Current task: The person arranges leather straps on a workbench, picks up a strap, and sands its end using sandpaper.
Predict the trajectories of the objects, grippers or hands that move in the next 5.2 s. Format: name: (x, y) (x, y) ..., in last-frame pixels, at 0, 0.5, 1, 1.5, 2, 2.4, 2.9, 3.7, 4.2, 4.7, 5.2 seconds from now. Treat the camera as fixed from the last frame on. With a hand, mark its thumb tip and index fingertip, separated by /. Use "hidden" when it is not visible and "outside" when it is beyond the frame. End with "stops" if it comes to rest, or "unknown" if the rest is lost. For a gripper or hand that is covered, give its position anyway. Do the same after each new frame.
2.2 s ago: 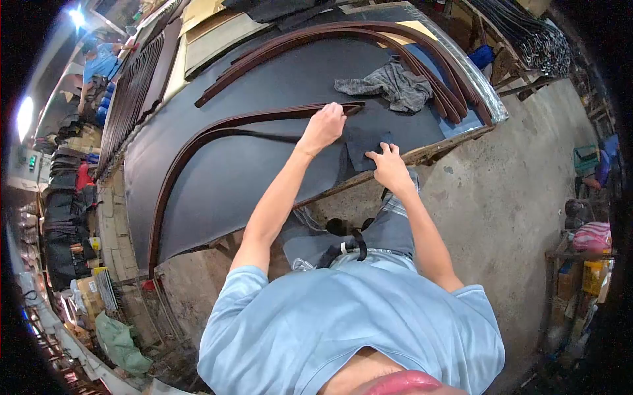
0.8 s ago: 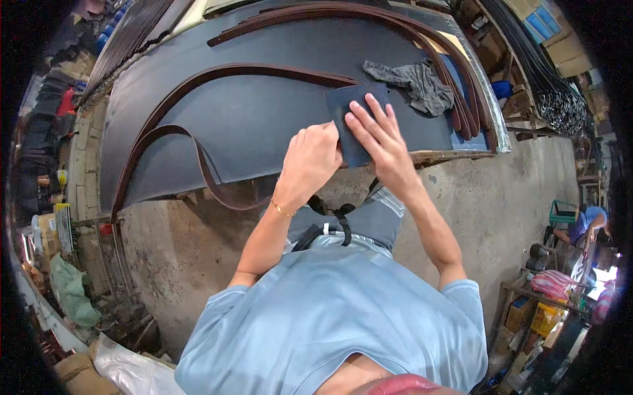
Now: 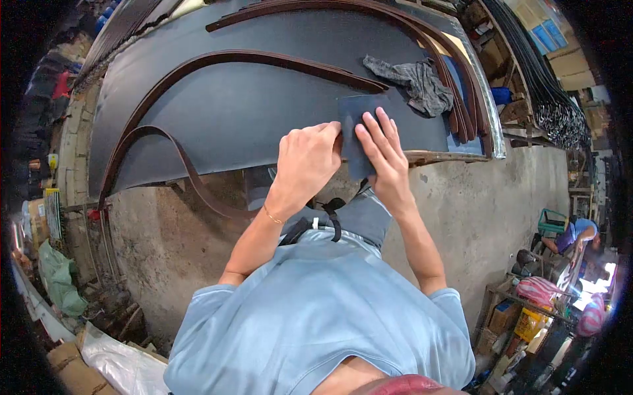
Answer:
red and blue sandpaper sheet: (363, 134) (368, 134) (386, 118) (397, 125) (357, 141) (357, 134) (386, 98) (357, 127) (351, 132) (372, 112) (399, 116)
left hand: (341, 133)/(332, 136) (335, 146)/(334, 143) (344, 144)/(341, 140) (345, 144)/(340, 144) (341, 144)/(329, 151) (341, 145)/(330, 152) (341, 138)/(342, 132) (335, 143)/(328, 148) (341, 151)/(331, 156) (336, 141)/(331, 140) (337, 134)/(341, 123)
right hand: (380, 147)/(365, 118) (373, 150)/(359, 125) (400, 131)/(391, 104) (392, 151)/(398, 125) (371, 151)/(355, 128) (374, 146)/(355, 123) (393, 127)/(381, 93) (366, 148)/(347, 127) (377, 145)/(354, 124) (383, 138)/(360, 116) (403, 126)/(409, 105)

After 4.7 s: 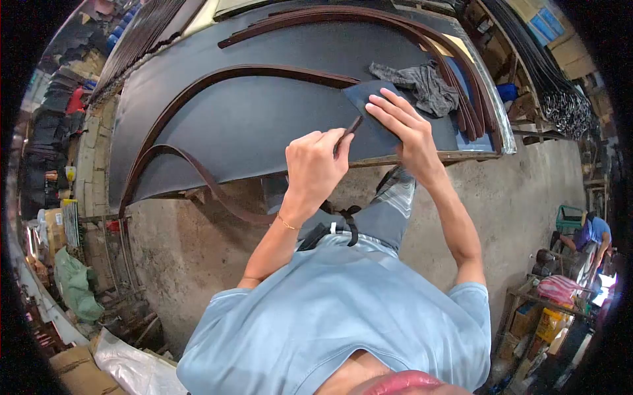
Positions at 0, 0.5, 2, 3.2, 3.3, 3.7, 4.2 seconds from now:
brown leather strap: (210, 181) (209, 175) (219, 173) stops
red and blue sandpaper sheet: (376, 111) (403, 114) (366, 127) (366, 124) (375, 117) (362, 128) (363, 127)
left hand: (345, 140)/(340, 139) (345, 132)/(348, 122) (353, 132)/(357, 118) (360, 124)/(359, 116) (355, 126)/(355, 118) (350, 130)/(355, 117) (351, 134)/(358, 117)
right hand: (388, 134)/(365, 115) (407, 123)/(412, 103) (376, 151)/(373, 107) (369, 147)/(377, 108) (374, 144)/(381, 106) (368, 152)/(369, 112) (369, 155)/(367, 114)

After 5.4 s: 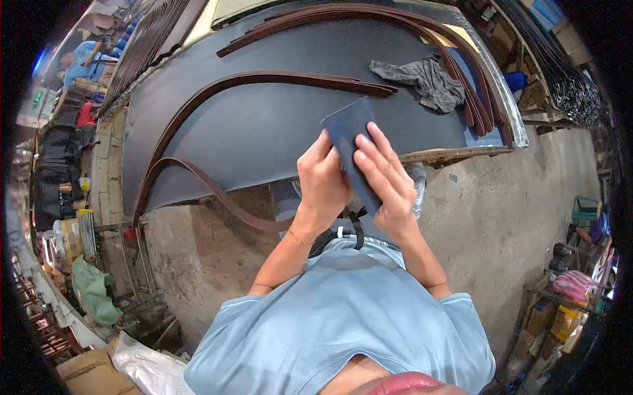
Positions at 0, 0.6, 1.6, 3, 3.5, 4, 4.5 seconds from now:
red and blue sandpaper sheet: (356, 150) (368, 133) (365, 122) (387, 88) (340, 139) (345, 123) (371, 131)
left hand: (349, 150)/(354, 134) (353, 143)/(356, 133) (341, 127)/(346, 124) (329, 120)/(339, 132) (324, 124)/(336, 120) (328, 117)/(338, 121) (304, 106)/(316, 117)
right hand: (363, 175)/(355, 144) (375, 158)/(363, 126) (372, 143)/(369, 114) (391, 123)/(385, 74) (354, 168)/(338, 130) (356, 153)/(339, 118) (374, 154)/(367, 108)

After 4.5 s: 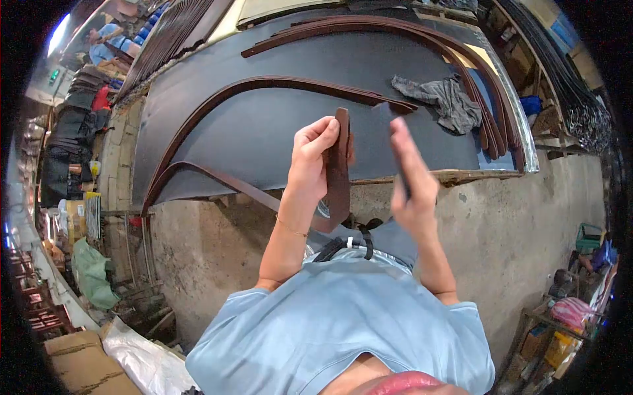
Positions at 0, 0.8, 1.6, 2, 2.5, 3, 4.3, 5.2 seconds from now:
brown leather strap: (235, 183) (239, 189) (237, 191) (238, 189) (246, 189) (245, 189) (238, 194) (237, 190)
red and blue sandpaper sheet: (395, 150) (364, 134) (407, 148) (394, 155) (379, 162) (391, 161) (364, 170) (412, 155)
left hand: (333, 120)/(343, 131) (342, 130)/(355, 128) (327, 145)/(311, 159) (320, 140)/(325, 146) (356, 152)/(360, 144) (369, 153)/(374, 146) (348, 131)/(350, 151) (322, 110)/(340, 126)
right hand: (394, 172)/(393, 128) (371, 165)/(358, 126) (412, 162)/(413, 133) (397, 171)/(403, 144) (380, 193)/(383, 143) (388, 190)/(396, 143) (358, 190)/(364, 151) (411, 172)/(412, 149)

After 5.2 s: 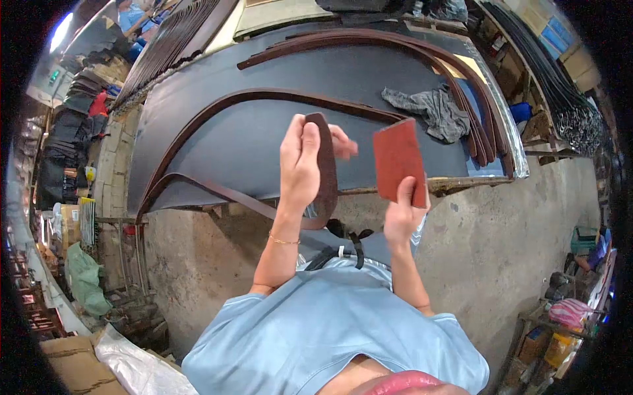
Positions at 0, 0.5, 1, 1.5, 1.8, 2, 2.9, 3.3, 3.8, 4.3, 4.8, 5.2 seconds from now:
brown leather strap: (231, 194) (230, 197) (223, 198) (227, 194) (228, 190) (223, 189) (226, 205) (225, 205) (226, 200) stops
red and blue sandpaper sheet: (399, 162) (392, 172) (361, 154) (365, 130) (347, 141) (378, 151) (390, 170) stops
left hand: (312, 119)/(329, 135) (332, 140)/(343, 124) (350, 136)/(352, 140) (358, 138)/(359, 143) (341, 124)/(344, 130) (326, 110)/(331, 118) (337, 142)/(355, 140) (338, 149)/(357, 149) (334, 153)/(354, 154) (336, 158)/(366, 164) (343, 163)/(360, 172) (343, 180)/(355, 179)
right hand: (397, 178)/(398, 156) (402, 183)/(401, 164) (360, 170)/(368, 135) (369, 153)/(373, 122) (355, 162)/(354, 131) (385, 159)/(389, 135) (345, 155)/(343, 131) (347, 164)/(342, 139) (334, 183)/(343, 144) (343, 178)/(351, 154) (350, 182)/(359, 156) (347, 188)/(360, 170)

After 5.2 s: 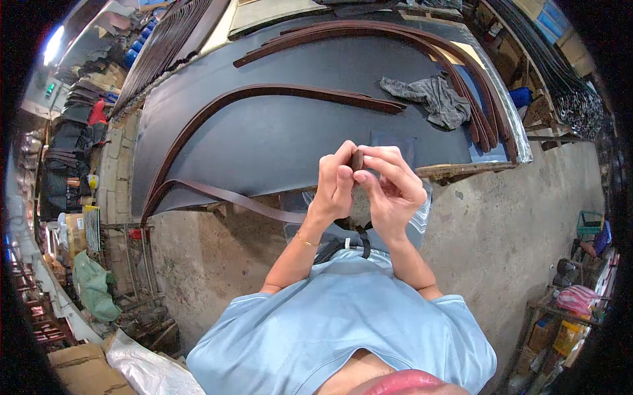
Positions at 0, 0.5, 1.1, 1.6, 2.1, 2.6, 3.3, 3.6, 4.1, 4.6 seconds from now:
brown leather strap: (231, 197) (233, 195) (204, 223) (210, 217) (216, 213) (217, 209) (222, 206) (221, 203) (259, 213) (246, 197)
grey rag: (435, 100) (435, 100) (427, 94) (428, 76) (359, 128) (372, 115) (388, 123) (384, 127) stops
left hand: (344, 169)/(357, 168) (343, 179)/(351, 172) (253, 174)/(326, 180) (294, 141)/(310, 141) (345, 151)/(339, 119) (358, 147)/(352, 118) (360, 144)/(365, 138) (383, 145)/(389, 137) (315, 143)/(307, 127) (174, 201)/(160, 189)
right hand: (349, 177)/(361, 159) (351, 186)/(362, 164) (430, 107)/(449, 93) (434, 96)/(435, 85) (365, 144)/(372, 113) (374, 107)/(375, 91) (393, 117)/(396, 95) (416, 141)/(407, 118) (434, 114)/(434, 107) (451, 104)/(452, 100)

